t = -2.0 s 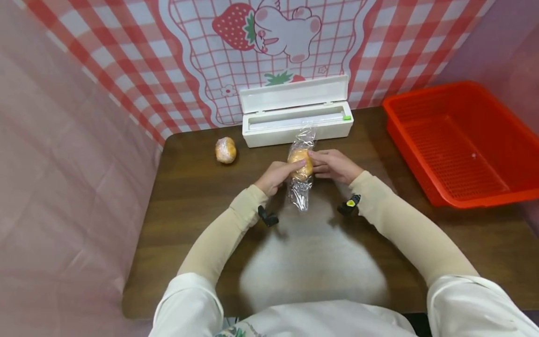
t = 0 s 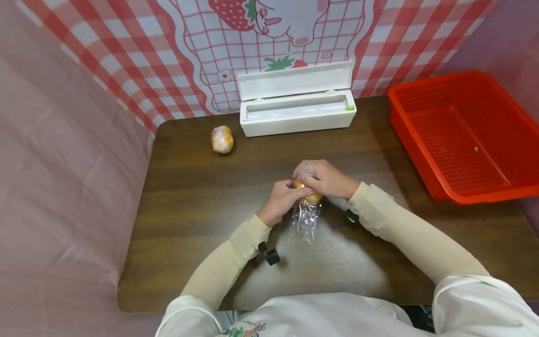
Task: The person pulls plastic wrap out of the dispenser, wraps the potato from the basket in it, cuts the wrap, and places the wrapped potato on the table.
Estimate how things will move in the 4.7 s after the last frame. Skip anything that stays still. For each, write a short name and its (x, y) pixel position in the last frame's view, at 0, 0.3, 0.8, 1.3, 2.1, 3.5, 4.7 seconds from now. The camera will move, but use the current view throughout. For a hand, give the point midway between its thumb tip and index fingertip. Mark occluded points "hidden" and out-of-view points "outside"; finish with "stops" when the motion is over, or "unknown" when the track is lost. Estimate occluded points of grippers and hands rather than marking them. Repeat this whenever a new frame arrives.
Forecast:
plastic-wrapped potato: (307, 192) (310, 195) (310, 191) (307, 183) (306, 170) (310, 187) (339, 214)
left hand: (315, 191) (319, 194) (312, 177) (306, 168) (305, 160) (321, 171) (344, 198)
right hand: (300, 178) (302, 180) (303, 172) (304, 176) (314, 172) (303, 200) (342, 149)

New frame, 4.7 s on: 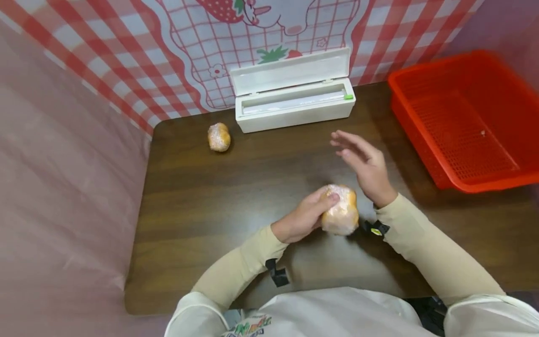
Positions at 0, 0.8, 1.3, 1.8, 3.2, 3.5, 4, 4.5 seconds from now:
plastic-wrapped potato: (339, 210) (324, 186) (323, 191) (323, 196) (314, 187) (297, 176) (239, 158) (191, 145)
left hand: (343, 194) (327, 173) (326, 178) (325, 181) (317, 176) (301, 169) (239, 150) (192, 141)
right hand: (340, 143) (318, 183) (317, 188) (316, 189) (316, 166) (322, 154) (349, 150) (363, 149)

